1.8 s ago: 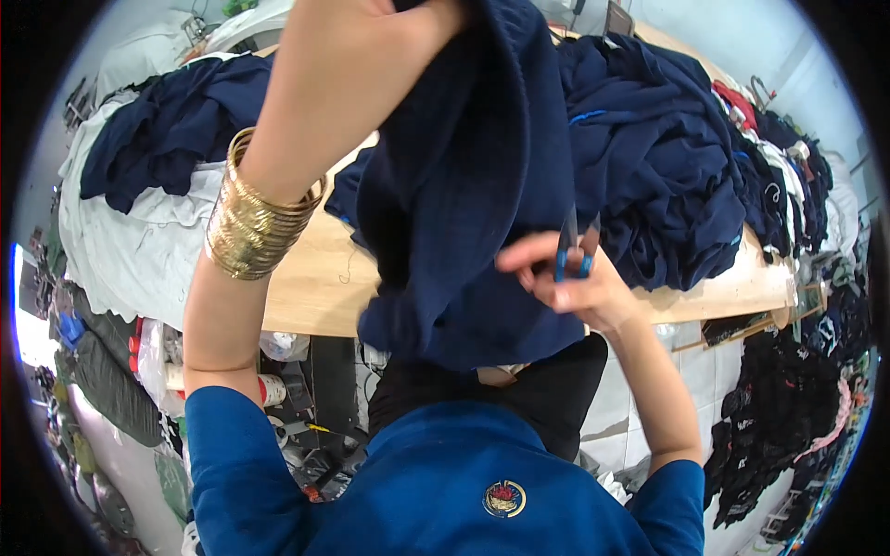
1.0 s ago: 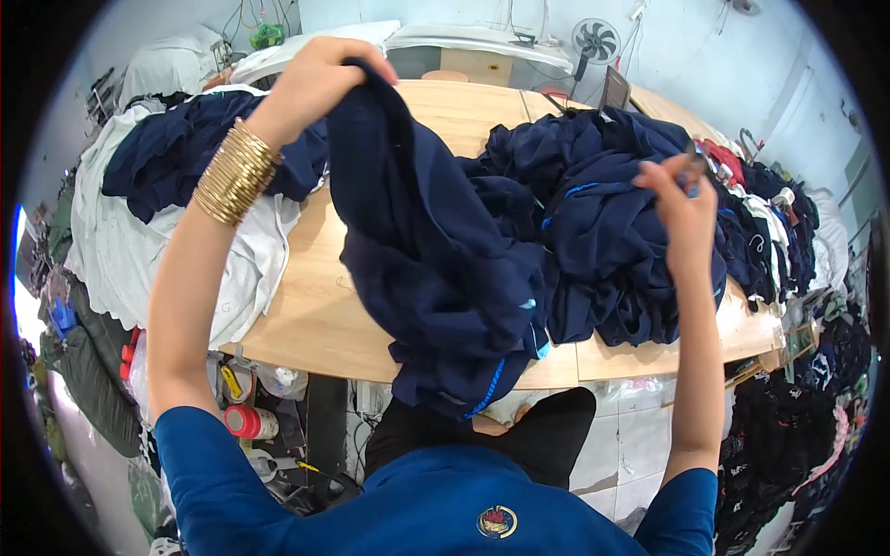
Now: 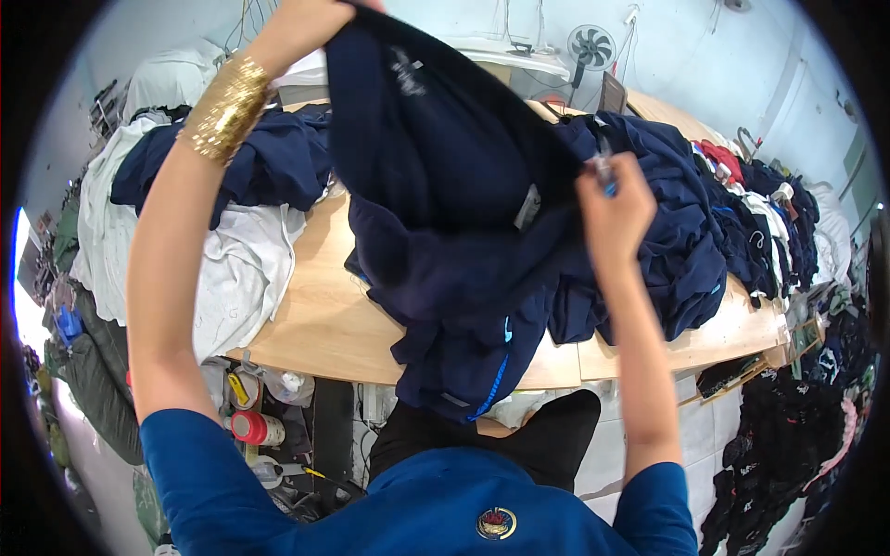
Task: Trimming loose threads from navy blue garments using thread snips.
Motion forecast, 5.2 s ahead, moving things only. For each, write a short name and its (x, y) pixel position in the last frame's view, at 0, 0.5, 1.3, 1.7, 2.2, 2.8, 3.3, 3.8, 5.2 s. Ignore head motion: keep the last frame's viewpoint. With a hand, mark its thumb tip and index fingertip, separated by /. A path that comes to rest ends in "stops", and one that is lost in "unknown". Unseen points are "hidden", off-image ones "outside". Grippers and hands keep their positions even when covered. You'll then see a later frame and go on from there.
blue-handled thread snips: (605, 175) (650, 58) (570, 362) (569, 371) (515, 357) (605, 348) (591, 370) (535, 343) (676, 317)
navy shorts with teal stripe: (452, 195) (451, 170) (451, 298) (459, 304) (462, 252) (321, 98) (249, 158) (261, 166) (261, 166)
navy shorts with blue stripe: (466, 354) (466, 354) (466, 354) (466, 354) (466, 354) (466, 354) (466, 354) (466, 354) (553, 233)
left hand: (351, 9)/(379, 5) (305, 36)/(312, 23) (362, 377)/(358, 345) (365, 381)/(359, 352) (488, 375)/(473, 306) (234, 29)/(230, 29) (205, 203)/(187, 199) (525, 265)/(515, 246) (359, 178)/(375, 146)
right hand: (590, 171)/(604, 164) (650, 65)/(651, 55) (567, 361)/(570, 345) (559, 370)/(569, 352) (499, 357)/(501, 318) (586, 340)/(583, 335) (581, 364)/(579, 358) (527, 341)/(526, 328) (689, 272)/(707, 270)

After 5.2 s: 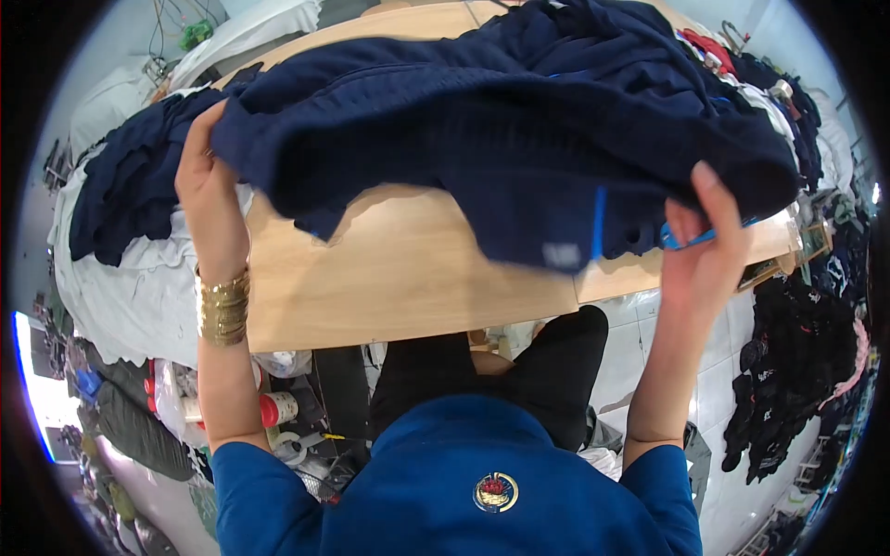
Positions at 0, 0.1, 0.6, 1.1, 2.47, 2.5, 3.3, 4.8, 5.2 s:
blue-handled thread snips: (681, 236) (629, 264) (558, 330) (519, 298) (521, 240) (518, 243) (480, 292) (472, 270) (471, 269)
navy shorts with blue stripe: (487, 139) (441, 172) (411, 244) (408, 238) (407, 233) stops
left hand: (241, 148)/(247, 106) (232, 212)/(240, 175) (344, 315)/(345, 292) (364, 289)/(366, 276) (421, 274)/(421, 244) (430, 277)/(431, 247) (447, 282)/(443, 274) (438, 254)/(442, 255) (438, 254)/(442, 259)
right hand: (696, 174)/(719, 171) (627, 207)/(653, 192) (537, 328)/(543, 305) (524, 297)/(516, 267) (506, 237)/(517, 228) (502, 241)/(509, 232) (472, 280)/(455, 254) (465, 276)/(484, 270) (464, 276)/(484, 268)

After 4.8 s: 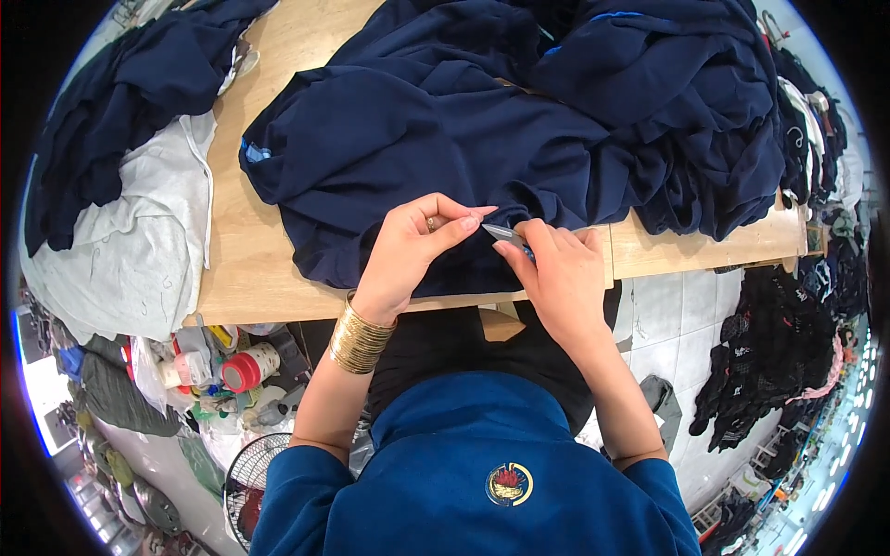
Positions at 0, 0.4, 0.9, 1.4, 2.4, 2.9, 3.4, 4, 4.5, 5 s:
blue-handled thread snips: (510, 238) (510, 236) (577, 237) (488, 194) (513, 254) (522, 265) (552, 257) (560, 270) (633, 262) (549, 267)
navy shorts with blue stripe: (424, 174) (423, 175) (411, 190) (412, 181) (404, 183) (403, 185) (407, 190) (426, 190) (444, 193) (452, 188)
left hand: (472, 216)/(475, 217) (471, 217)/(475, 222) (400, 287)/(389, 307) (439, 264)/(465, 272) (445, 286)/(462, 272) (444, 287)/(459, 271) (405, 273)/(444, 263) (408, 260)/(439, 257) (433, 322)/(448, 336) (521, 314)/(530, 293)
right hand: (501, 246)/(526, 239) (500, 245)/(525, 237) (551, 244)/(574, 225) (490, 200)/(473, 175) (486, 240)/(484, 244) (481, 277)/(487, 238) (505, 273)/(517, 262) (515, 284)/(526, 271) (606, 257)/(605, 250) (535, 265)/(548, 264)

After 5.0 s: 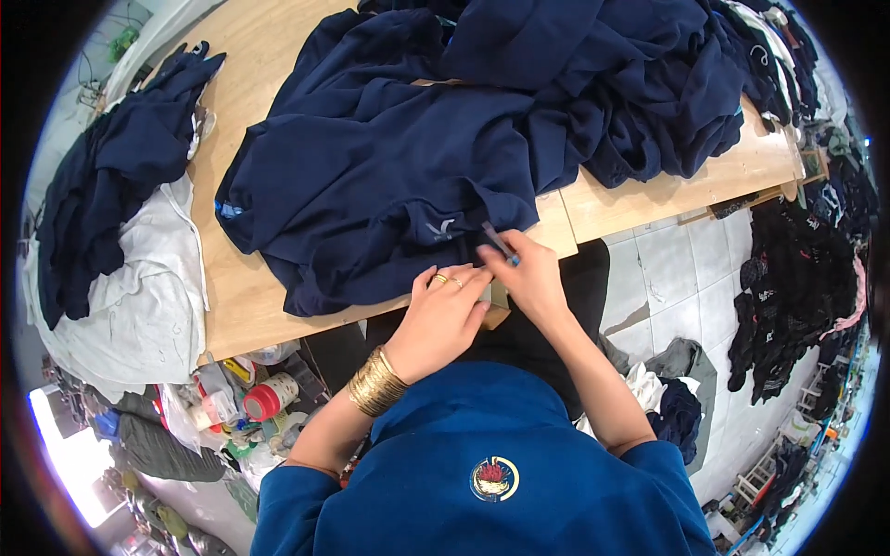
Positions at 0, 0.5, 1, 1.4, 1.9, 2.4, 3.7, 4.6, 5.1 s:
blue-handled thread snips: (502, 246) (579, 187) (606, 145) (611, 148) (535, 165) (543, 189) (541, 277) (542, 273) (592, 181)
navy shorts with blue stripe: (389, 195) (414, 217) (402, 226) (413, 237) (443, 261) (422, 267) (421, 251) (424, 249) (395, 234)
left hand: (476, 298)/(481, 276) (413, 190)/(421, 179) (254, 172)/(284, 190) (238, 190)/(271, 205) (410, 211)/(406, 185) (453, 241)/(470, 228) (474, 265)/(480, 248) (471, 271)/(475, 255) (208, 233)/(234, 191)
right hand: (485, 247)/(503, 243) (528, 226)/(536, 197) (577, 186)/(575, 166) (576, 187)/(590, 179) (502, 208)/(503, 207) (494, 216)/(501, 164) (521, 294)/(549, 260) (526, 286)/(550, 257) (572, 193)/(575, 165)

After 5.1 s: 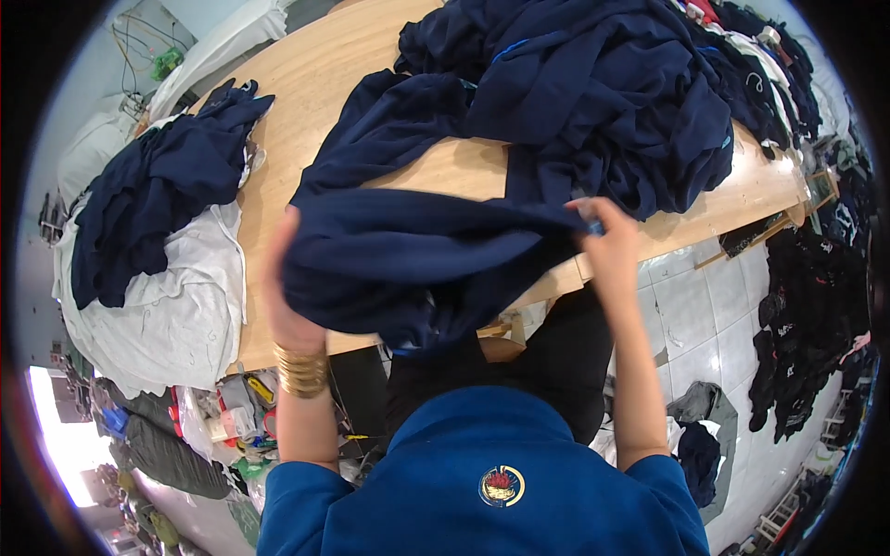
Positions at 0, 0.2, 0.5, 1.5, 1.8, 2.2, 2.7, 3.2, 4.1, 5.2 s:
blue-handled thread snips: (590, 220) (659, 183) (679, 182) (537, 204) (541, 178) (663, 155) (661, 154) (646, 143) (514, 363) (478, 366)
navy shorts with blue stripe: (424, 264) (441, 245) (449, 250) (452, 270) (447, 265) (421, 242) (427, 248) (434, 248) (415, 259) (410, 248)
left hand: (277, 237)/(302, 209) (238, 237)/(255, 210) (235, 240)/(253, 225) (393, 253)/(377, 209) (400, 232)/(407, 220) (251, 193)/(283, 188) (246, 210)/(277, 191) (250, 199)/(282, 184) (304, 337)/(297, 300) (400, 286)/(392, 257)
right hand: (573, 232)/(575, 207) (635, 218)/(627, 205) (659, 210)/(646, 183) (525, 223)/(517, 217) (537, 193)/(537, 181) (642, 190)/(631, 166) (642, 189)/(653, 184) (621, 163)/(620, 158) (509, 371)/(498, 337) (486, 356)/(473, 351)

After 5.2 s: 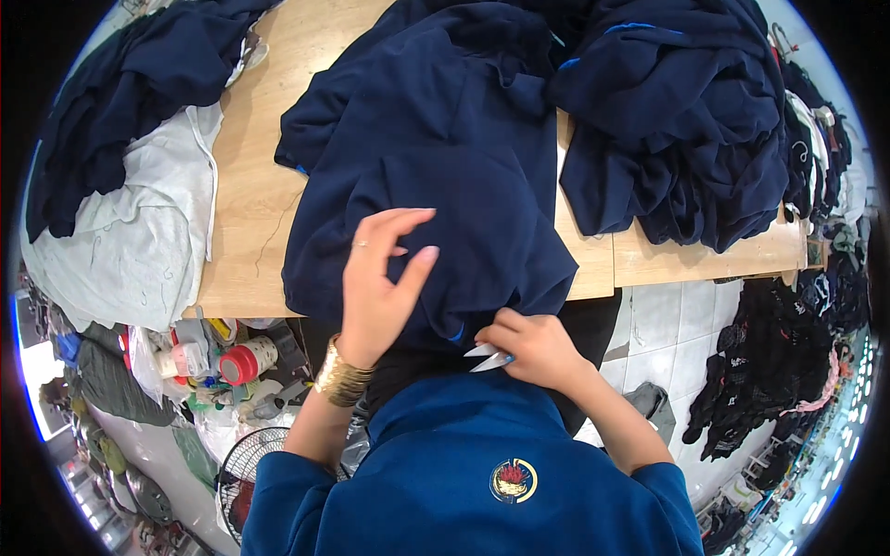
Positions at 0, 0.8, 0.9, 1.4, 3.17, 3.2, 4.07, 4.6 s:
blue-handled thread snips: (492, 357) (529, 264) (505, 251) (558, 194) (552, 297) (568, 294) (537, 288) (526, 273)
navy shorts with blue stripe: (438, 202) (429, 207) (430, 207) (430, 215) (424, 246) (422, 250) (427, 252) (431, 257)
left hand: (431, 256)/(429, 217) (375, 239)/(387, 245) (377, 241)/(393, 244) (350, 244)/(376, 230) (429, 154)/(429, 100) (436, 163)/(442, 116) (487, 262)/(491, 245) (483, 234)/(481, 233)
right hand: (502, 347)/(491, 340) (499, 262)/(517, 232) (486, 252)/(502, 217) (540, 204)/(530, 204) (526, 271)/(529, 254) (532, 280)/(538, 262) (517, 286)/(517, 272) (512, 279)/(526, 266)

